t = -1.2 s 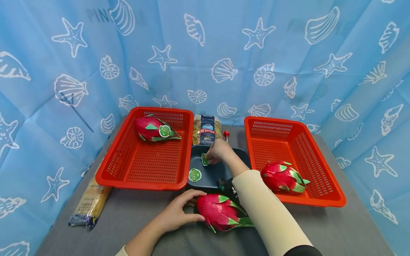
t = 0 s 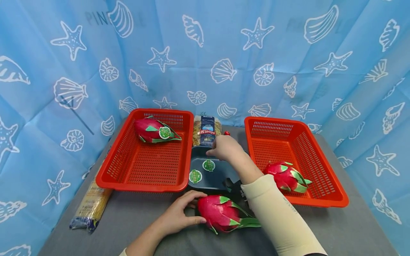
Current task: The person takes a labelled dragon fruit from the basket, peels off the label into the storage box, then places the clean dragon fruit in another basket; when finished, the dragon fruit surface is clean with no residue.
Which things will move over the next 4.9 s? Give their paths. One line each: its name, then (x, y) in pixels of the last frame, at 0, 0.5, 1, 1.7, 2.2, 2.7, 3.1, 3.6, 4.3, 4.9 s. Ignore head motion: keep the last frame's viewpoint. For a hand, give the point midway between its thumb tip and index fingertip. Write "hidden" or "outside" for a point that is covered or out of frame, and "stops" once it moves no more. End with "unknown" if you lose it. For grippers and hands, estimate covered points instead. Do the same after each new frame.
pink dragon fruit: (220, 213) (221, 213) (222, 211) (221, 209) (222, 206) (223, 207) (228, 203) (254, 135) (276, 147) (277, 156)
left hand: (211, 207) (213, 208) (217, 211) (219, 212) (220, 212) (223, 214) (221, 205) (247, 143) (278, 143) (276, 156)
right hand: (214, 156) (230, 155) (287, 161) (347, 177) (340, 178) (341, 178) (340, 179) stops

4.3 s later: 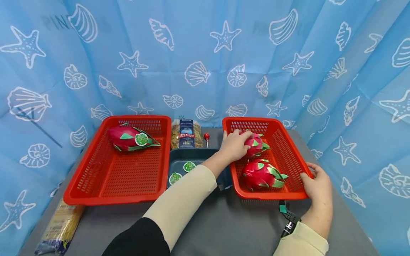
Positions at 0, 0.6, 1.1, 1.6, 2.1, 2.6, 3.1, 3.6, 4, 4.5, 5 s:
pink dragon fruit: (254, 145) (255, 154) (254, 155) (247, 155) stops
pink dragon fruit: (127, 139) (127, 139) (127, 139) (127, 139) (127, 139) (127, 139) (127, 139) (127, 139) (124, 138) (122, 139) (109, 137)
left hand: (255, 142) (254, 154) (256, 156) (191, 153) (74, 150) (67, 164) (81, 166) stops
right hand: (310, 169) (310, 170) (311, 169) (310, 168) (309, 166) (285, 151) (233, 141) (164, 120) (129, 131) (130, 138) (117, 129)

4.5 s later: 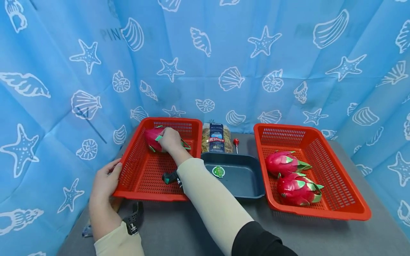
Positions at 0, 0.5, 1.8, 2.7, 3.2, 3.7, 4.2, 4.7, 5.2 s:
pink dragon fruit: (158, 139) (148, 136) (219, 220) stops
round green label: hidden hidden hidden hidden hidden hidden hidden (236, 220) (238, 199)
left hand: (125, 161) (124, 161) (124, 162) (127, 154) (197, 195) (224, 215) (223, 215) (220, 215) (217, 213)
right hand: (164, 138) (155, 130) (233, 211) (225, 216) (225, 215) (226, 215) (236, 207) (244, 216) (248, 199)

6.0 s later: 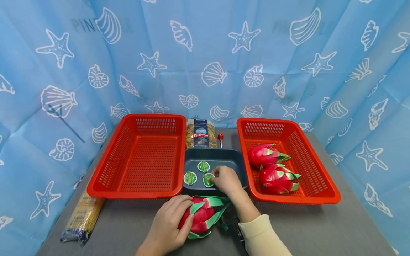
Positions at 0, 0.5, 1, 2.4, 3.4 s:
pink dragon fruit: (201, 216) (200, 216) (200, 215) (204, 218) (242, 107)
left hand: (199, 211) (199, 210) (199, 209) (204, 214) (245, 98)
right hand: (214, 179) (215, 184) (216, 172) (331, 165) (331, 173)

